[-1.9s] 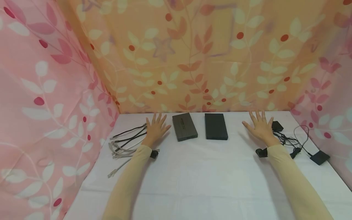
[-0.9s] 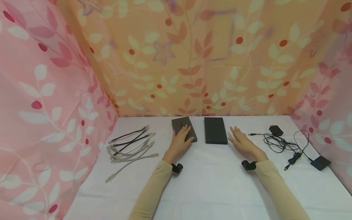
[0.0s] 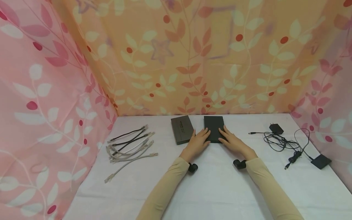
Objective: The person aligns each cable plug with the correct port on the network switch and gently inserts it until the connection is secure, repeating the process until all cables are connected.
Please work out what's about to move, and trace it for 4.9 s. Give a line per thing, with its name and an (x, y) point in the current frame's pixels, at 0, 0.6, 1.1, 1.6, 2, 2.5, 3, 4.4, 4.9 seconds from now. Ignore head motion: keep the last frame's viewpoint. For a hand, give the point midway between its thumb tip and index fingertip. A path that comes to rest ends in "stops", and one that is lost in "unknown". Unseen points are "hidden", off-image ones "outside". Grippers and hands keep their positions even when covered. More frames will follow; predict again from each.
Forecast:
black network switch: (215, 129) (215, 129) (215, 132) (215, 135) (214, 138) (213, 140) (211, 142) stops
left hand: (210, 137) (210, 138) (210, 141) (210, 144) (208, 147) (204, 148) (208, 152) (214, 152) (212, 152)

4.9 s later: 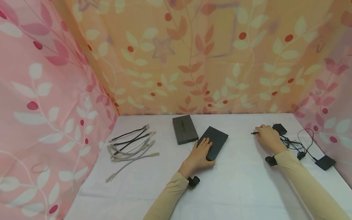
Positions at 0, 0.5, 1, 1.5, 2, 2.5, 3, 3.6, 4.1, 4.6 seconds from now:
black power adapter with cord: (284, 140) (284, 140) (284, 140) (282, 140) (279, 141) (276, 142) (273, 144) (268, 143) stops
right hand: (258, 131) (259, 134) (257, 130) (254, 128) (249, 130) (245, 136) (240, 141) (232, 143) stops

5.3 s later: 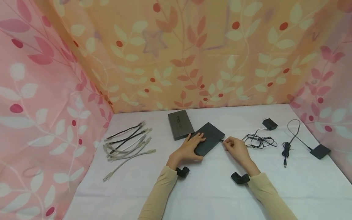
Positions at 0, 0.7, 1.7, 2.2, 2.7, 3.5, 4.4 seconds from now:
black network switch: (207, 139) (207, 138) (207, 139) (206, 140) (206, 140) (212, 139) (219, 139)
left hand: (204, 149) (205, 147) (205, 148) (199, 148) (196, 146) (205, 148) (216, 154)
right hand: (224, 144) (223, 143) (223, 142) (215, 143) (213, 146) (220, 141) (224, 135)

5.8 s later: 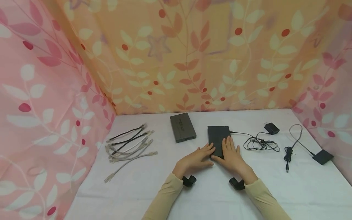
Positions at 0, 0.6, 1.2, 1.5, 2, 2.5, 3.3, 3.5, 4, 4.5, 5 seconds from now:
black network switch: (220, 142) (223, 142) (224, 141) (225, 141) (225, 141) (220, 140) (222, 138) (223, 138) (223, 139) (219, 134) (218, 131)
left hand: (214, 157) (224, 162) (228, 164) (227, 164) (219, 150) (210, 142) (208, 139) (208, 139) (209, 139) (206, 138) (205, 136)
right hand: (218, 149) (227, 149) (229, 150) (228, 150) (227, 149) (223, 147) (230, 151) (225, 157) (229, 146) (228, 140) (227, 135)

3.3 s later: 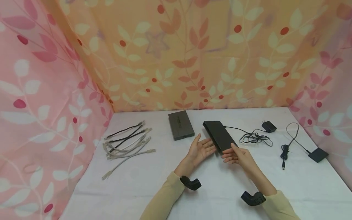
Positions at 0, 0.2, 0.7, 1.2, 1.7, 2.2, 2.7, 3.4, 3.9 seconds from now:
black network switch: (220, 136) (221, 136) (221, 137) (217, 132) stops
left hand: (206, 137) (206, 137) (207, 137) (204, 136) (203, 134) (201, 136) (186, 137) (154, 148) (150, 153)
right hand: (227, 149) (223, 155) (227, 144) (225, 138) stops

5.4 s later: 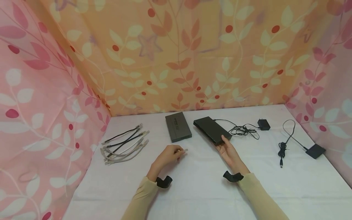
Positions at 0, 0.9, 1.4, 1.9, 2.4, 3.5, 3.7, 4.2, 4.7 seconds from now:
grey ethernet cable: (179, 155) (198, 153) (204, 152) (194, 166) (195, 169) stops
left hand: (184, 153) (205, 149) (211, 148) (213, 147) stops

